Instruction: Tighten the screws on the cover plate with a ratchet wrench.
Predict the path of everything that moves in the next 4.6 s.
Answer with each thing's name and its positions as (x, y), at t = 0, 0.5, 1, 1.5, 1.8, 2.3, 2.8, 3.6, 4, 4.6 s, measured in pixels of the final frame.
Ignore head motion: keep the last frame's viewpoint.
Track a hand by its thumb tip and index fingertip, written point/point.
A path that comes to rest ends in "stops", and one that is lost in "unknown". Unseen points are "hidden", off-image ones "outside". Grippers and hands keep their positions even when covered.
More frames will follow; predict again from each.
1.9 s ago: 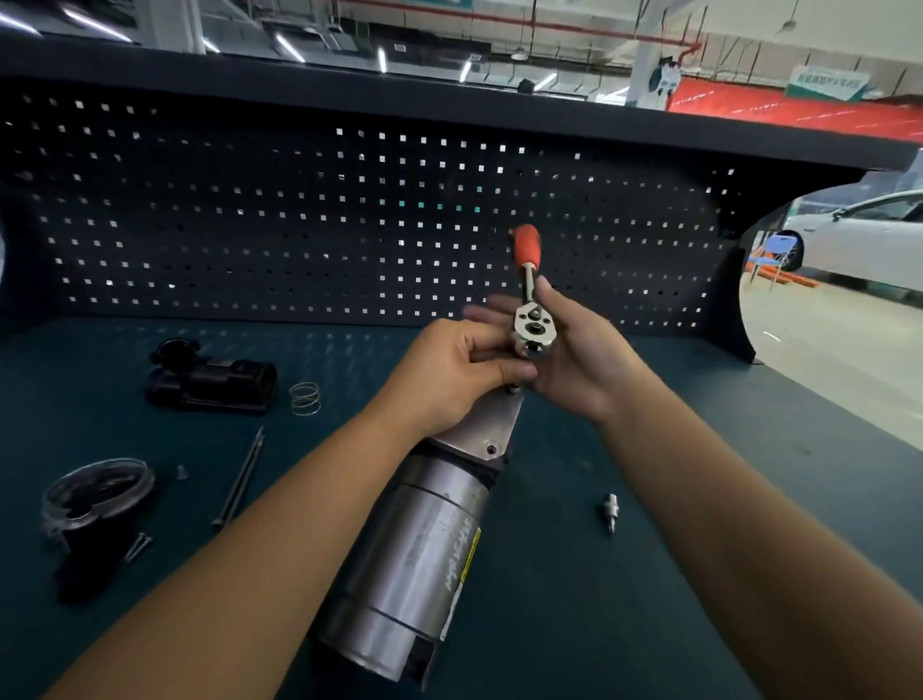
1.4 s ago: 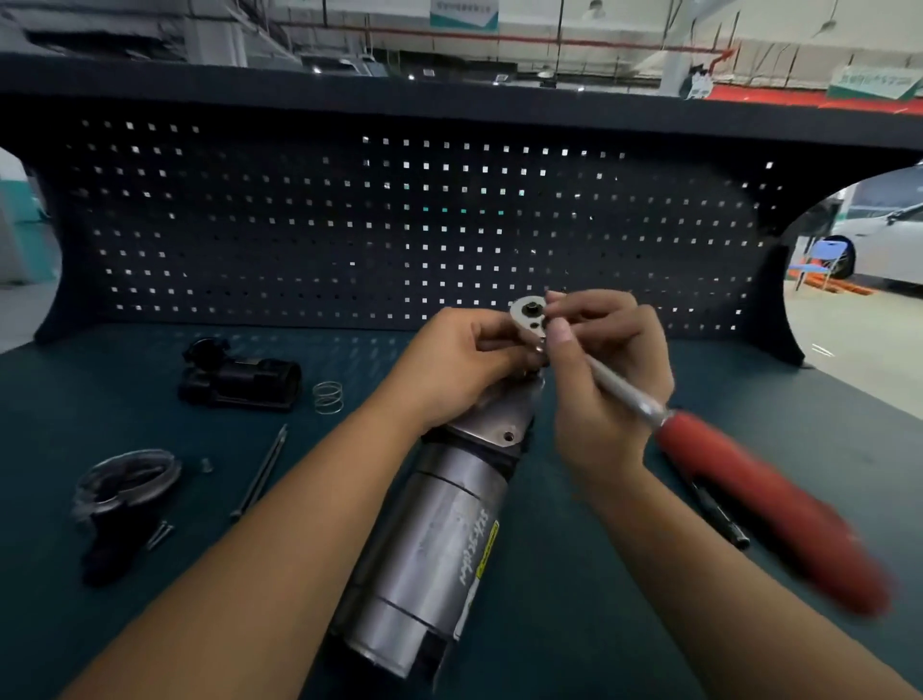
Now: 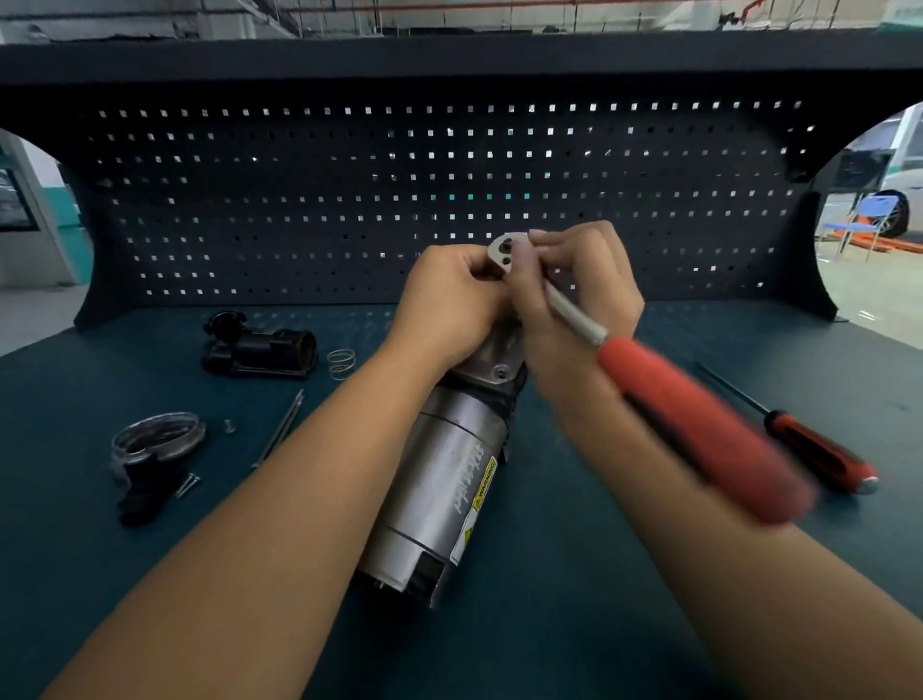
ratchet wrench with red handle: (606, 343) (661, 326) (692, 242) (636, 343) (653, 248) (698, 274) (670, 300) (639, 327) (691, 271) (694, 270)
left hand: (524, 282)/(536, 289) (542, 270)/(551, 268) (550, 273)/(554, 273) (548, 278)/(555, 277) (552, 282)/(555, 273) (550, 286)/(562, 267) (548, 281)/(543, 274) (531, 283)/(551, 280) (542, 279)/(550, 273) (541, 274)/(541, 267)
right hand: (524, 240)/(531, 280) (555, 224)/(559, 249) (563, 200)/(541, 224) (562, 225)/(560, 263) (583, 201)/(550, 233) (590, 198)/(538, 241) (572, 206)/(570, 255) (544, 214)/(529, 243) (569, 198)/(531, 238) (574, 197)/(531, 237)

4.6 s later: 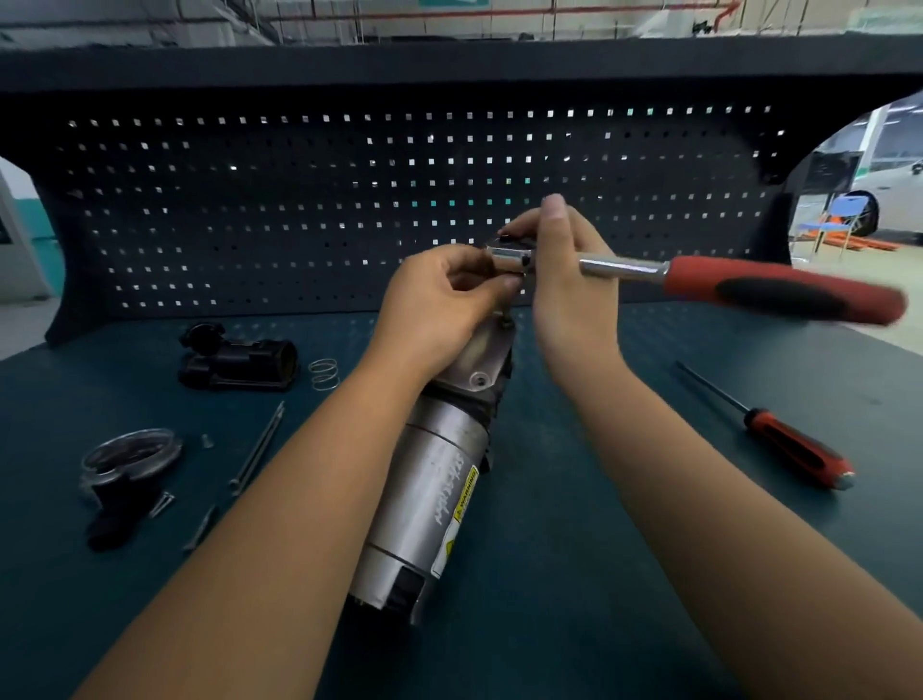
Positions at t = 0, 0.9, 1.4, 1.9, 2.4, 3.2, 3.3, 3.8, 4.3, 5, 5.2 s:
ratchet wrench with red handle: (668, 274) (674, 274) (720, 221) (618, 355) (609, 407) (602, 417) stops
left hand: (519, 281)/(518, 274) (531, 288)/(521, 276) (549, 311)/(526, 304) (338, 297)/(348, 297) (187, 439)/(211, 434) (407, 339)/(414, 333) (441, 338)/(437, 331) (495, 364)/(483, 357) (495, 376)/(476, 373) (503, 371)/(490, 369) (498, 369)/(488, 372)
right hand: (548, 204)/(507, 244) (577, 211)/(505, 232) (653, 151)/(592, 183) (561, 336)/(563, 362) (563, 380)/(561, 403) (557, 394)/(559, 414) (558, 394)/(558, 415) (554, 394)/(554, 415) (555, 401)/(556, 418) stops

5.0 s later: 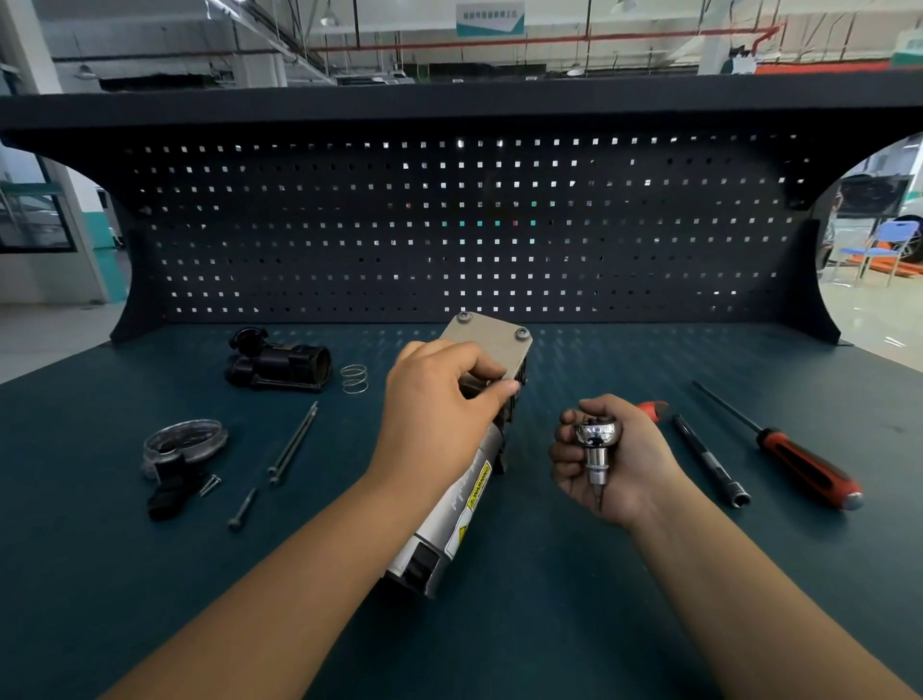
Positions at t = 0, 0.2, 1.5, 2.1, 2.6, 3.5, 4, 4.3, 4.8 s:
ratchet wrench with red handle: (606, 430) (607, 431) (603, 429) (603, 430) (637, 403) (650, 321) (608, 437) (522, 499) (567, 465)
left hand: (515, 376)/(503, 374) (511, 374)/(502, 376) (522, 380)/(504, 374) (513, 375)/(506, 360) (501, 371)/(516, 351) (507, 379)/(504, 339) (498, 374)/(500, 383) (480, 365)/(488, 390) (493, 355)/(511, 359)
right hand: (569, 409)/(566, 421) (570, 409)/(567, 422) (565, 405)/(561, 420) (567, 406)/(562, 420) (596, 378)/(573, 403) (531, 282)/(502, 295) (483, 319)/(469, 310) (468, 340)/(480, 308) (490, 323)/(470, 308)

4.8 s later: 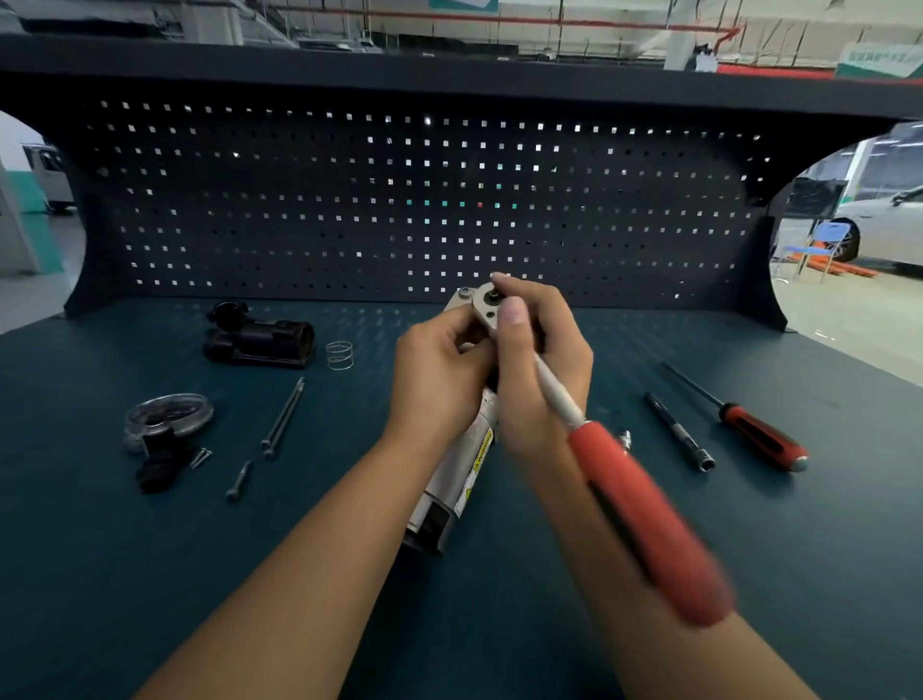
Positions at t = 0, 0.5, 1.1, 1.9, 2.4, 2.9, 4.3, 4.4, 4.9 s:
ratchet wrench with red handle: (578, 426) (654, 308) (586, 415) (626, 385) (621, 401) (631, 277) (635, 291) (648, 319) (630, 280)
left hand: (501, 328)/(521, 332) (518, 328)/(527, 311) (509, 294)/(522, 306) (508, 312)/(518, 329) (521, 307)/(529, 314) (511, 314)/(527, 301) (511, 310)/(526, 305) (510, 312)/(529, 313) (508, 311)/(525, 318)
right hand: (511, 295)/(487, 282) (543, 255)/(529, 284) (505, 292)/(509, 320) (511, 290)/(506, 320) (529, 291)/(526, 314) (537, 254)/(512, 290) (545, 257)/(511, 283) (544, 262)/(506, 289) (535, 254)/(505, 282)

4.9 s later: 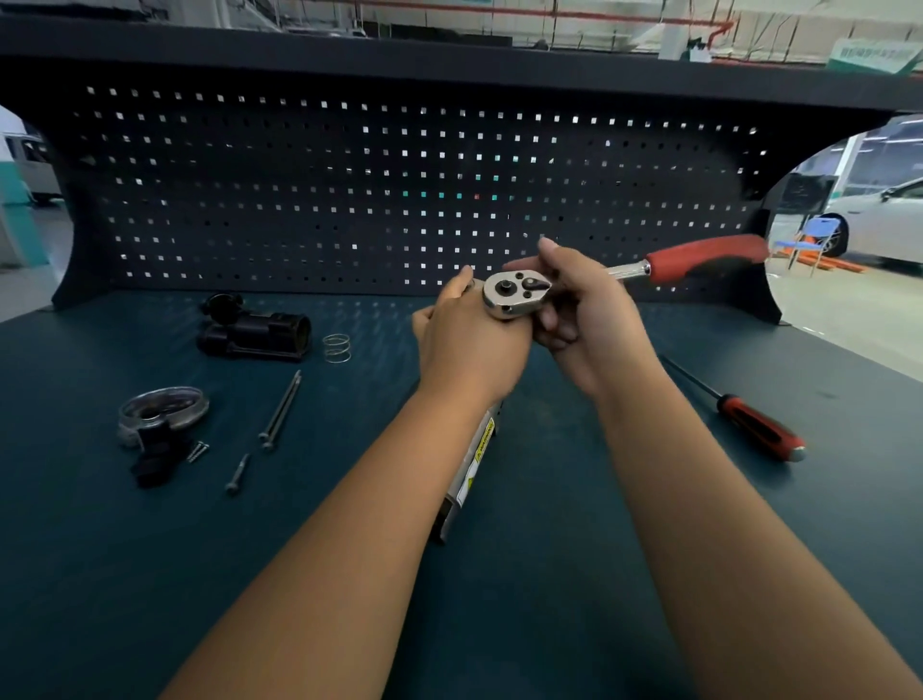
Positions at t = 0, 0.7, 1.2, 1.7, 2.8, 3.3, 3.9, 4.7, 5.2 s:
ratchet wrench with red handle: (635, 270) (635, 270) (626, 395) (553, 418) (592, 398) (643, 312) (602, 386) (637, 292) (500, 446)
left hand: (510, 302)/(526, 309) (512, 297)/(528, 313) (493, 329)/(520, 298) (503, 303)/(509, 316) (530, 277)/(512, 319) (523, 312)/(526, 289) (518, 272)/(515, 321) (521, 308)/(526, 290) (532, 326)/(512, 294)
right hand: (538, 244)/(508, 271) (538, 234)/(502, 267) (530, 275)/(525, 279) (508, 288)/(508, 288) (579, 423)/(620, 403) (687, 272)/(671, 290) (648, 429)/(686, 413) (768, 236)/(734, 249) (479, 494)/(465, 520)

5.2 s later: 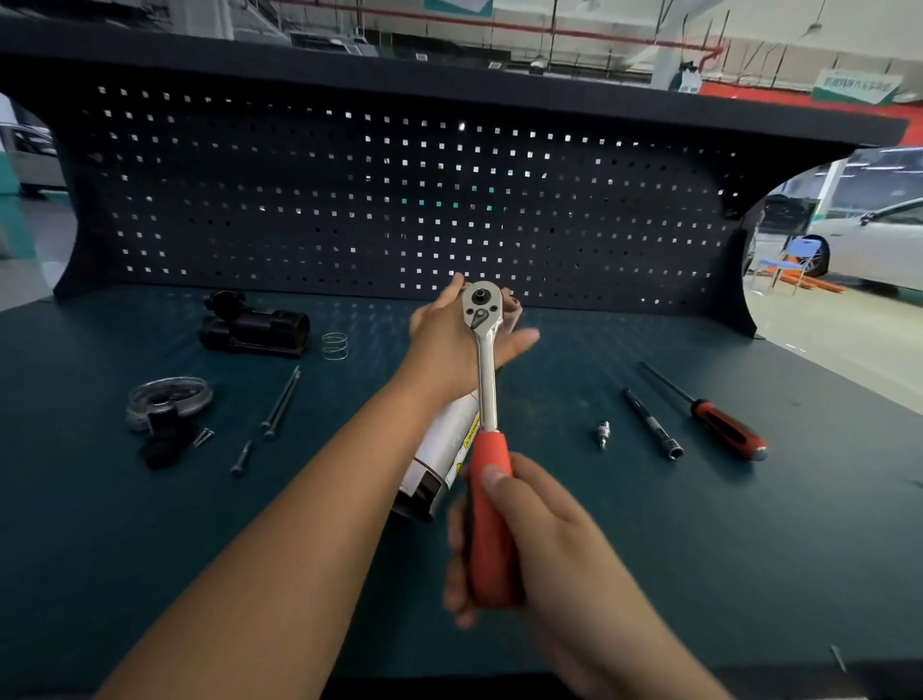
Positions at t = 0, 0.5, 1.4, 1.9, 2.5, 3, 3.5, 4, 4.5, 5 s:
ratchet wrench with red handle: (490, 429) (544, 417) (591, 394) (614, 373) (580, 406) (629, 334) (617, 343) (597, 376) (600, 291) (523, 405)
left hand: (522, 328)/(504, 299) (485, 327)/(506, 304) (501, 327)/(512, 311) (503, 324)/(511, 314) (509, 336)/(513, 318) (515, 333)/(517, 322) (512, 324)/(512, 312) (498, 329)/(509, 320) (500, 314)/(505, 306) (489, 330)/(508, 323)
right hand: (471, 469)/(458, 492) (516, 466)/(530, 472) (558, 429)/(602, 428) (596, 422)/(621, 415) (535, 453)/(600, 448) (618, 369)/(632, 364) (594, 374)/(640, 366) (569, 410)/(596, 397) (588, 298)/(609, 297) (478, 411)/(534, 446)

